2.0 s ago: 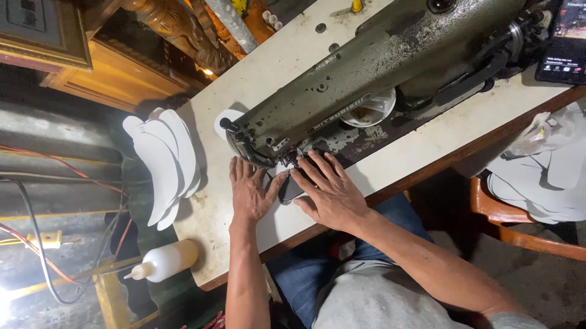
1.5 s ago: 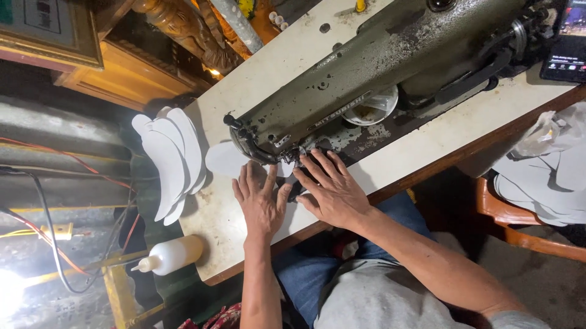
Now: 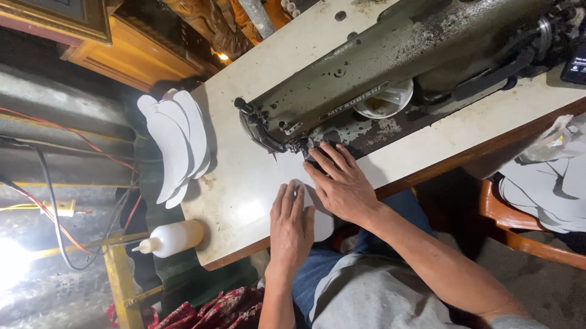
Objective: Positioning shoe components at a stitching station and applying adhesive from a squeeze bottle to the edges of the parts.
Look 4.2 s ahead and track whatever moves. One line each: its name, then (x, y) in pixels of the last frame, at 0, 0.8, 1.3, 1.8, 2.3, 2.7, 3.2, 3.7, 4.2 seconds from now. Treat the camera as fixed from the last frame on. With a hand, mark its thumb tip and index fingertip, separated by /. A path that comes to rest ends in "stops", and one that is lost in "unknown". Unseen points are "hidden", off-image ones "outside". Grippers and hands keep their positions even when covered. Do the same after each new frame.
white shoe insole: (300, 194) (299, 182) (297, 178) (295, 173) (294, 166) (292, 162) (287, 156) (278, 139) (271, 133)
left hand: (311, 207)/(303, 188) (329, 215)/(305, 189) (321, 209)/(299, 183) (312, 203)/(293, 176) (304, 196)/(287, 169) (300, 190)/(284, 164) (296, 183)/(281, 156) (294, 177)/(280, 151) (294, 170)/(282, 150)

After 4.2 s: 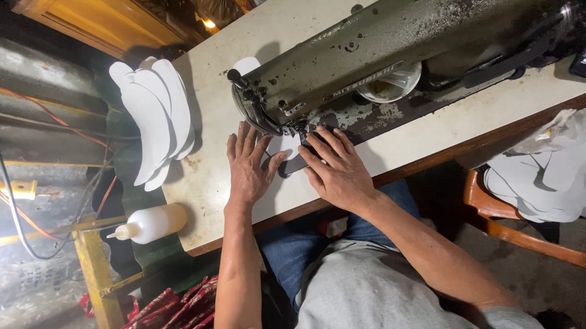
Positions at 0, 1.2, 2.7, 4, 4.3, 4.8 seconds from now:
white shoe insole: (266, 114) (245, 120) (266, 177) (288, 170) (288, 164) (289, 158)
left hand: (288, 155)/(275, 133) (286, 154)/(275, 137) (299, 169)/(287, 150) (303, 185)/(294, 165) (303, 191)/(291, 167) (297, 189)/(286, 164)

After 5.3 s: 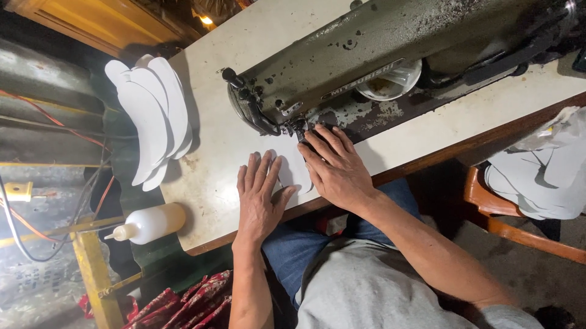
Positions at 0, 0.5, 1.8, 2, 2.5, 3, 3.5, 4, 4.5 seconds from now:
white shoe insole: (287, 151) (286, 147) (263, 123) (261, 115) (254, 107) (251, 100) (248, 91) (237, 100) (246, 108)
left hand: (296, 188)/(280, 159) (293, 181)/(278, 153) (284, 160)/(277, 137) (283, 157)/(276, 134) (280, 149)/(271, 129) (277, 141)/(268, 117) (274, 133)/(264, 110) (271, 130)/(242, 124) (261, 153)/(243, 138)

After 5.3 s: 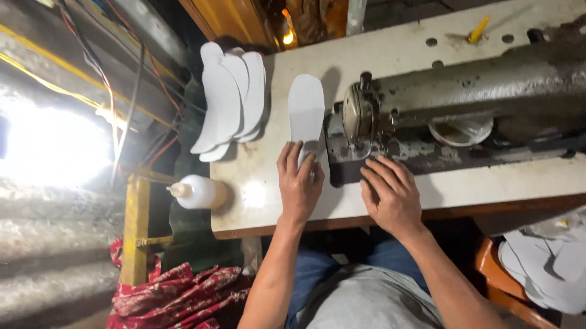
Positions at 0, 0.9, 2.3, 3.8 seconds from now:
white shoe insole: (306, 123) (220, 107) stops
plastic squeeze bottle with amber liquid: (201, 193) (201, 193) (337, 174) (336, 175)
left hand: (314, 164)/(315, 153) (224, 218)/(195, 216) (343, 191)/(325, 157) (341, 194)/(327, 162)
right hand: (361, 180)/(361, 169) (359, 180)/(360, 170) (375, 183)/(374, 173) (375, 180)/(375, 170)

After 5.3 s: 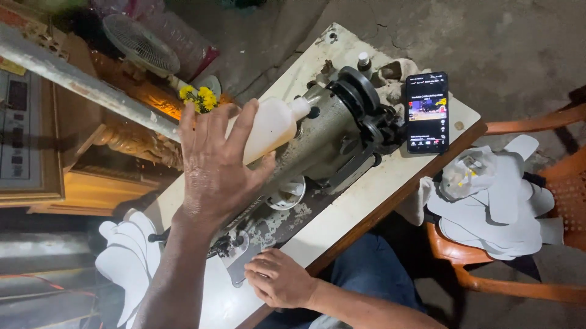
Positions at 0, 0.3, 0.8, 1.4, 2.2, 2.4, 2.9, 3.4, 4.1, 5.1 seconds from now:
plastic squeeze bottle with amber liquid: (264, 128) (274, 115) (280, 112) (263, 130) outside (120, 325) (113, 317) (110, 315) (160, 321) (141, 300)
left hand: (272, 152)/(251, 101) (278, 138)/(264, 88) (286, 139)/(272, 83) (282, 159)/(243, 108) outside/(85, 327) outside/(87, 320) (136, 328)/(84, 309) (130, 324)/(82, 312) (181, 327)/(135, 319) (159, 304)/(118, 296)
right hand: (250, 283)/(246, 274) (252, 282)/(249, 274) (254, 281)/(252, 275) (253, 281)/(251, 276) (245, 292)/(239, 287) (246, 292)/(239, 287) (243, 293)/(237, 288) (241, 295)/(235, 290) (242, 295)/(235, 291) (237, 295)/(233, 291)

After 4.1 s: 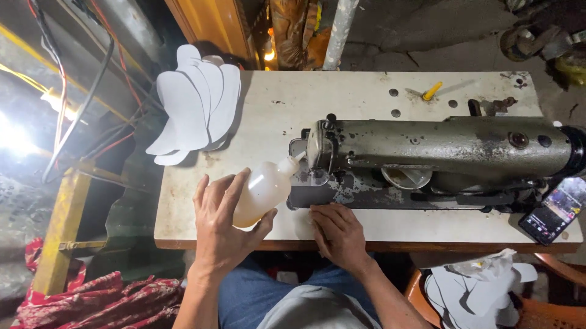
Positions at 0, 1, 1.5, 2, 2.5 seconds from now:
plastic squeeze bottle with amber liquid: (262, 192) (256, 159) (261, 128) (270, 124) (251, 147)
left hand: (271, 211)/(247, 173) (260, 174)/(247, 139) (236, 135)/(258, 107) (224, 126)/(269, 104) (256, 159)/(248, 126)

